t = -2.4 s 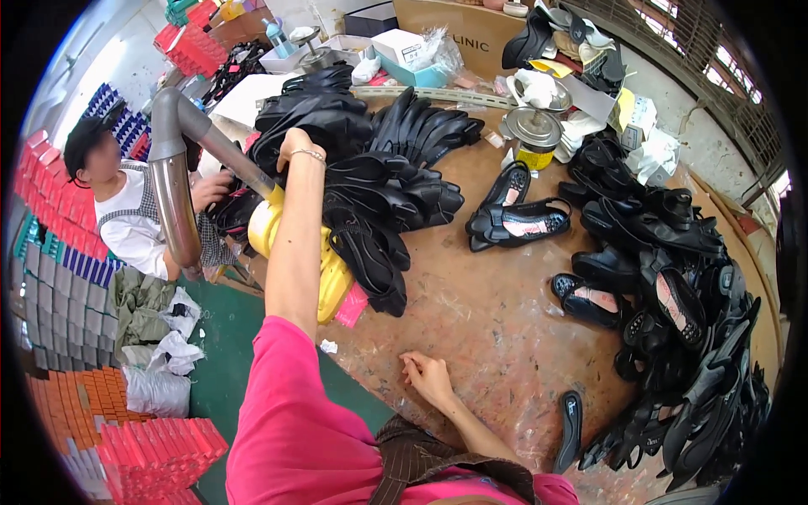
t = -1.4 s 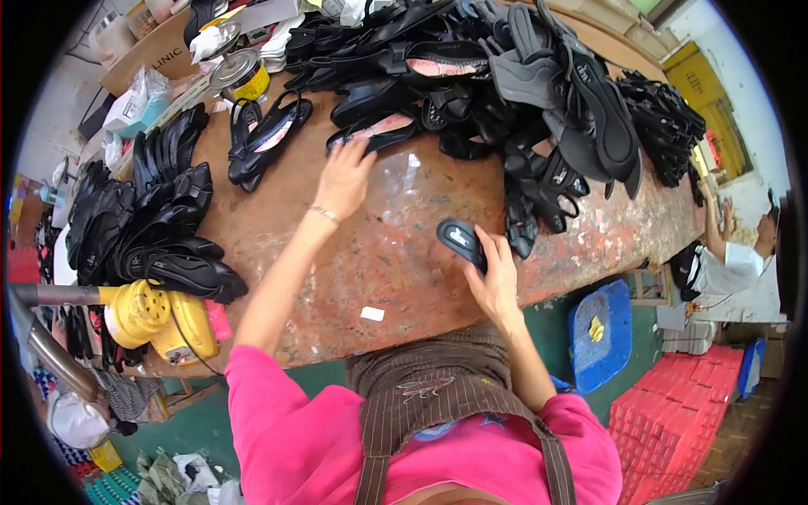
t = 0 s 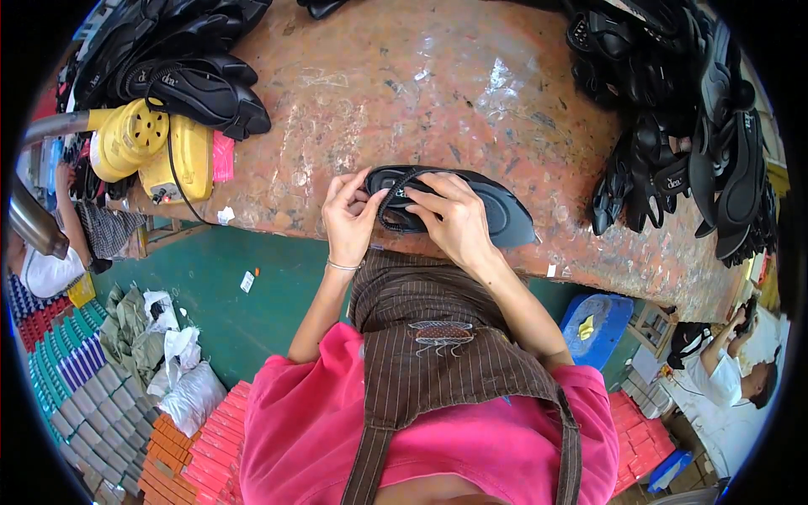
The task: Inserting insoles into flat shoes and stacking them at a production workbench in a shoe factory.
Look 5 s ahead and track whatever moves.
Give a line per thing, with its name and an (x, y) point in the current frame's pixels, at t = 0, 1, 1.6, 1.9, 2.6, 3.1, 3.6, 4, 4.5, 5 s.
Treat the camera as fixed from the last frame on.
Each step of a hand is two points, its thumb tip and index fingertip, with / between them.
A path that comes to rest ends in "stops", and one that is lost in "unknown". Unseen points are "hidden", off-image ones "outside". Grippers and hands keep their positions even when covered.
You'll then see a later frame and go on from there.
black bow flat shoe: (454, 205) (457, 202) (488, 168) (488, 165) (486, 162) (486, 157) (474, 149) (319, 132) stops
black bow slingback shoe: outside outside outside outside outside outside outside outside outside (512, 135)
black insole: (457, 206) (461, 201) (491, 200) (487, 189) (486, 179) (486, 175) (466, 159) (316, 147) stops
black insole: hidden hidden hidden hidden hidden hidden (751, 183) (739, 146) (710, 313) (632, 260)
left hand: (381, 191)/(369, 167) (381, 168)/(378, 175) (466, 268)/(461, 258) (462, 274)/(467, 242) (465, 271)/(468, 246) (465, 267)/(467, 243) (451, 207)/(446, 155) (320, 230)/(310, 188) (604, 4)/(587, 3) (463, 109)/(474, 104)
right hand: (414, 210)/(411, 189) (423, 219)/(410, 192) (495, 205)/(503, 195) (471, 218)/(468, 193) (475, 211)/(485, 164) (473, 164)/(479, 145) (635, 194)/(641, 164) (731, 152)/(751, 145) (693, 336)/(712, 351) (656, 248)/(633, 206)

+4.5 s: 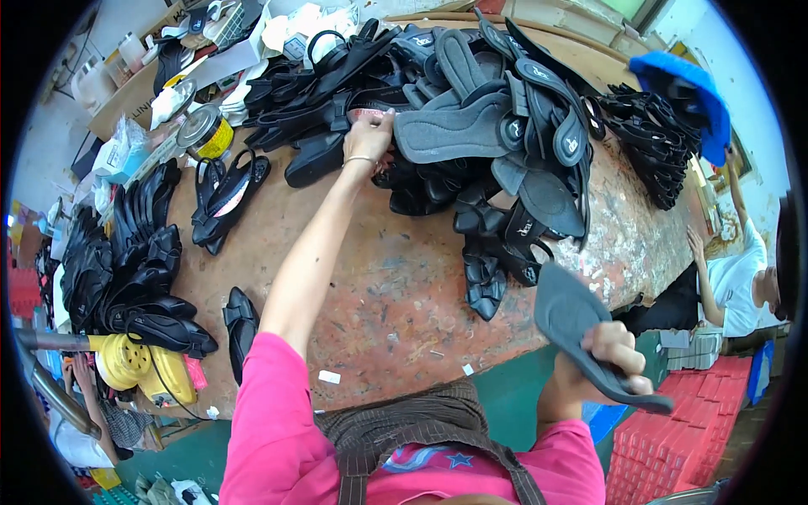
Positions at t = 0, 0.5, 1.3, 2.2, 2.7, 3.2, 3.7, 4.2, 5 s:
black bow slingback shoe: (360, 111) (343, 306) (350, 363) (358, 360) (359, 340) (359, 326) stops
black insole: (583, 331) (494, 334) (353, 362) (363, 359) (361, 342) (364, 348) (355, 340) stops
left hand: (390, 119)/(384, 126) (322, 293)/(326, 287) (324, 384)/(301, 367) (311, 366)/(310, 364) (365, 398)/(358, 401) (396, 390)/(384, 362) (402, 394)/(390, 366) (408, 398)/(402, 374) (401, 390)/(395, 374)
right hand: (583, 359)/(625, 350) (514, 307)/(484, 284) (351, 374)/(333, 370) (347, 387)/(327, 377) (372, 300)/(376, 270) (375, 365)/(358, 343) (371, 356)/(348, 332) (367, 369)/(350, 337) (358, 338)/(350, 306)

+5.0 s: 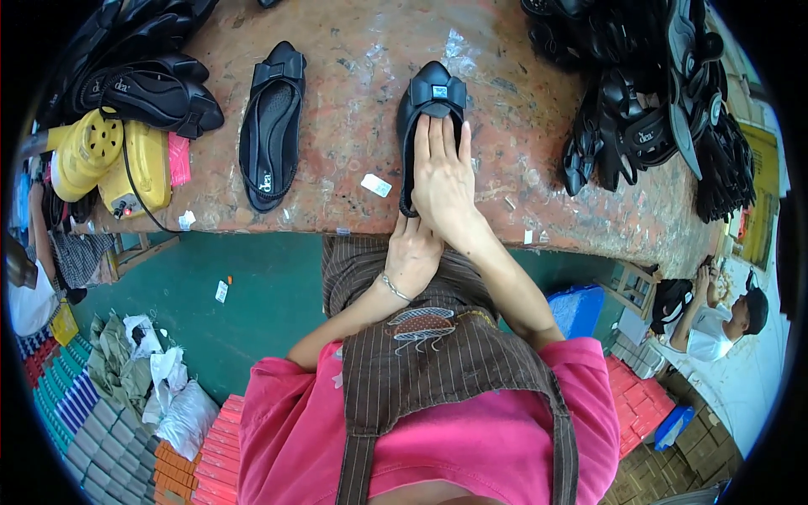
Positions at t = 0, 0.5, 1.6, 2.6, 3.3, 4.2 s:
black bow slingback shoe: (431, 133) (436, 123) (233, 48) (264, 128) stops
black bow slingback shoe: hidden hidden outside outside (406, 180) (420, 207)
black insole: (431, 149) (438, 141) (241, 54) (263, 143) stops
black insole: hidden hidden (664, 92) (527, 220) (533, 222) (423, 205)
left hand: (436, 236)/(435, 213) (433, 227)/(434, 209) (218, 92)/(206, 84) (342, 6)/outside (335, 102)/(343, 88) (352, 195)/(338, 167)
right hand: (422, 152)/(431, 110) (419, 126)/(426, 109) (657, 97)/(658, 97) (539, 200)/(509, 172) (548, 207)/(522, 192) (384, 207)/(375, 186)

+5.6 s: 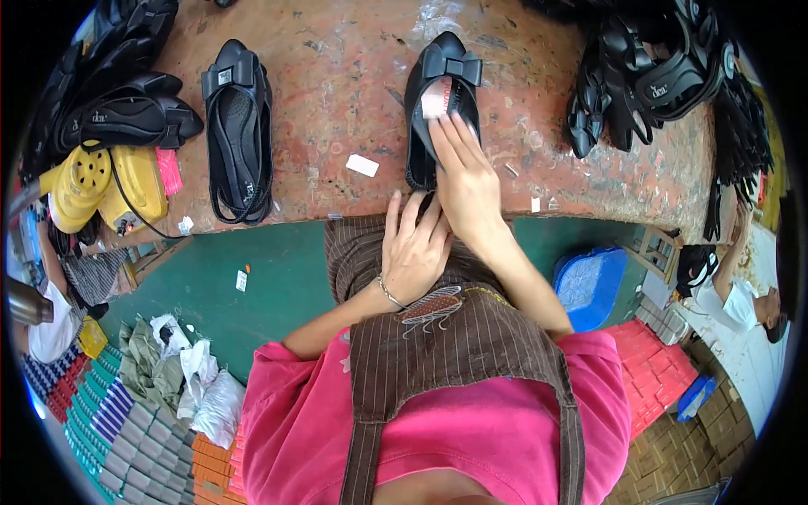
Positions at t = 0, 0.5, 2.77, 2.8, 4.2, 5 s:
black bow slingback shoe: (442, 111) (438, 97) (228, 118) stops
black bow slingback shoe: hidden hidden (655, 59) (660, 60) (405, 154) (400, 156)
black insole: (448, 133) (440, 114) (229, 132) stops
black insole: hidden hidden (612, 180) (612, 177) (408, 155) (408, 156)
black insole: hidden hidden (628, 205) (628, 205) (614, 187) (614, 187)
left hand: (447, 234)/(447, 210) (445, 215)/(443, 191) (608, 69)/(651, 61) (608, 74)/(648, 66) (334, 180)/(312, 157) (329, 160)/(324, 154)
right hand: (442, 166)/(438, 144) (437, 117)/(438, 70) (628, 186)/(604, 179) (626, 178)/(604, 175) (379, 172)/(360, 157) (368, 204)/(350, 180)

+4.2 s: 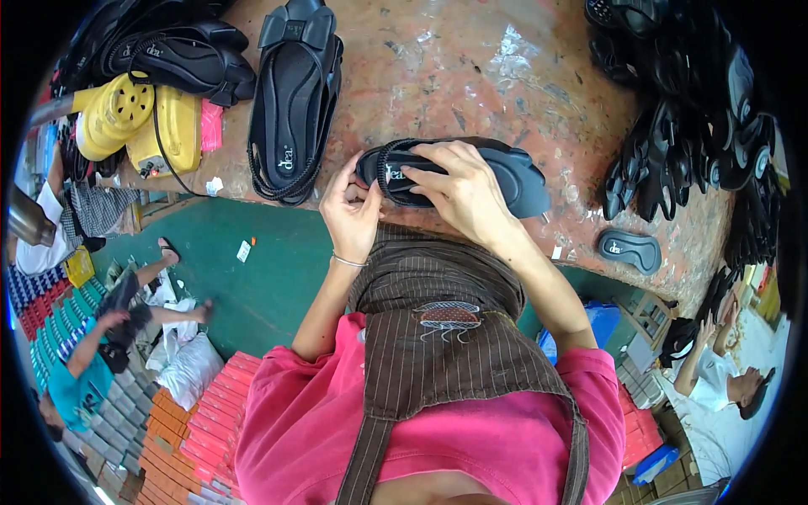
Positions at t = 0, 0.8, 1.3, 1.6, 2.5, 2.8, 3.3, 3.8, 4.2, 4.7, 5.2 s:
black bow slingback shoe: (454, 177) (453, 178) (457, 170) (498, 154) (494, 147) (495, 145) (480, 139) (463, 135) (298, 89) stops
black insole: (454, 177) (454, 178) (454, 174) (499, 175) (494, 163) (497, 164) (478, 156) (458, 148) hidden hidden hidden
black insole: (629, 250) (629, 250) (629, 250) (629, 250) (629, 250) (629, 250) (629, 250) (619, 241) (641, 216) (649, 178) (634, 171)
left hand: (376, 182)/(360, 153) (377, 162)/(373, 154) (396, 186)/(395, 193) (469, 254)/(467, 239) (460, 247)/(469, 222) (461, 245)/(469, 221) (462, 241)/(468, 215) (421, 137)/(420, 130) (231, 88)/(217, 77) (242, 126)/(232, 102) (238, 88)/(222, 73)
right hand: (425, 187)/(412, 168) (405, 214)/(394, 186) (480, 143)/(501, 108) (503, 197)/(513, 188) (487, 178)/(510, 132) (491, 153)/(508, 122) (478, 145)/(478, 129) (607, 255)/(627, 228) (626, 235)/(660, 220) (633, 195)/(663, 186) (616, 177)/(644, 176)

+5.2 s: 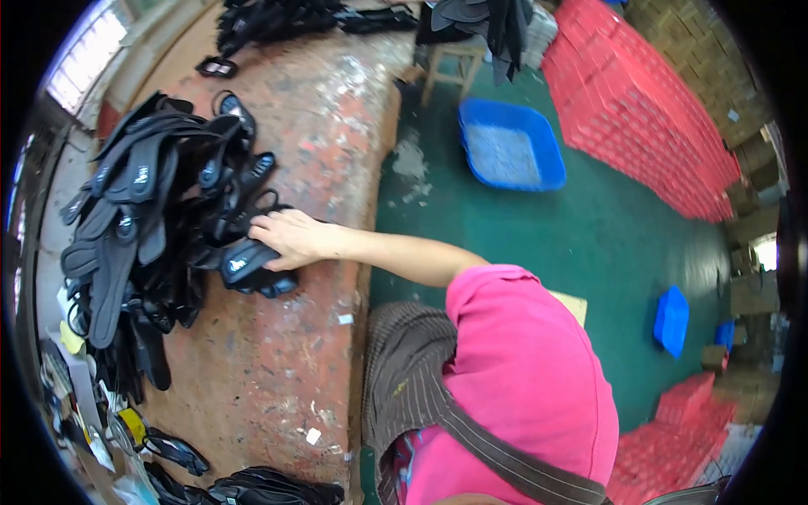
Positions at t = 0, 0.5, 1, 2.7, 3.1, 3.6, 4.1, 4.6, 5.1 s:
black bow slingback shoe: (271, 259) (273, 262) (268, 337) (316, 413) (317, 414) (316, 408) (282, 401) (282, 381) (277, 380)
black insole: (256, 255) (256, 259) (210, 337) (317, 412) (317, 411) (315, 405) (286, 399) (314, 398) (287, 383)
left hand: outside outside (266, 497)/(258, 498) (329, 444)/(312, 451) (315, 441)/(310, 447) (306, 445)/(312, 447) (345, 417)/(354, 426) (377, 389)/(347, 386) (368, 389)/(343, 385)
right hand: (271, 268)/(258, 237) (267, 273)/(255, 242) (226, 360)/(214, 310) (322, 425)/(308, 431) (328, 418)/(312, 427) (339, 432)/(324, 444) (258, 387)/(228, 367) (350, 398)/(312, 410) (300, 383)/(273, 379)

